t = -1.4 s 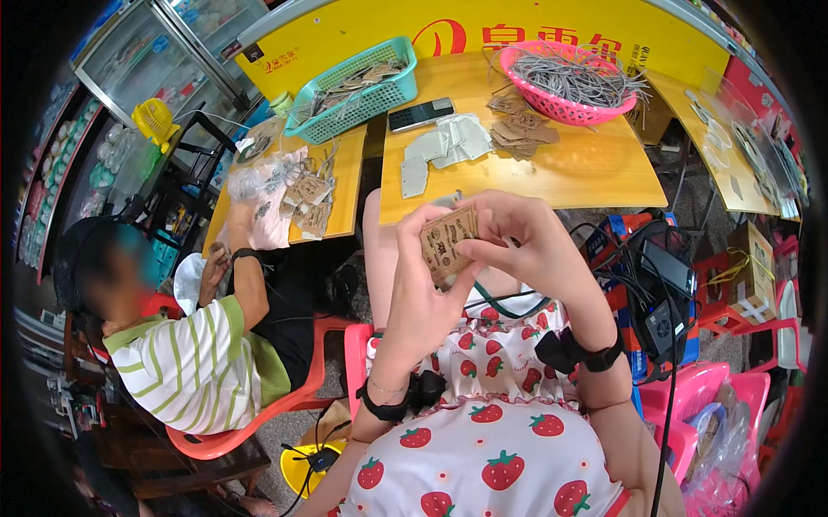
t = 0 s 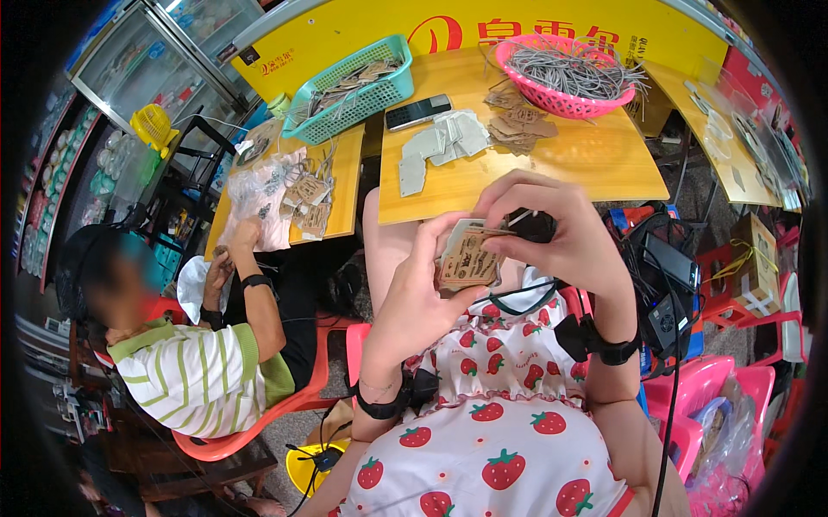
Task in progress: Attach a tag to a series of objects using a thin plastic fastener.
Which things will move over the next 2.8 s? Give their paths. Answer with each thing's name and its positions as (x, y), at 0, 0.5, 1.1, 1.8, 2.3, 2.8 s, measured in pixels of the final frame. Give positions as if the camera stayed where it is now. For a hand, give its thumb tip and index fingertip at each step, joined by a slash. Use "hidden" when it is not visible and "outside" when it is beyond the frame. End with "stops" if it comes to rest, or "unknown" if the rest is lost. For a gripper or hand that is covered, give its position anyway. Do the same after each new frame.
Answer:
stack of brown and white paper tags: (468, 256) (468, 254) (468, 256) (454, 250) (427, 237) (418, 237)
black-handled threading tool: (528, 225) (524, 221) (525, 219) (531, 217) (593, 180) hidden
gray fastener cord: hidden hidden hidden (488, 264) (484, 226) (471, 232)
left hand: (487, 295)/(461, 214) (483, 294)/(464, 220) (485, 292)/(471, 235) (477, 290)/(470, 249) (459, 288)/(426, 234) (443, 286)/(409, 239)
right hand: (493, 244)/(497, 219) (482, 239)/(498, 220) (487, 232)/(497, 214) (498, 227)/(488, 205) (586, 154)/(559, 130) (557, 182)/(556, 144)

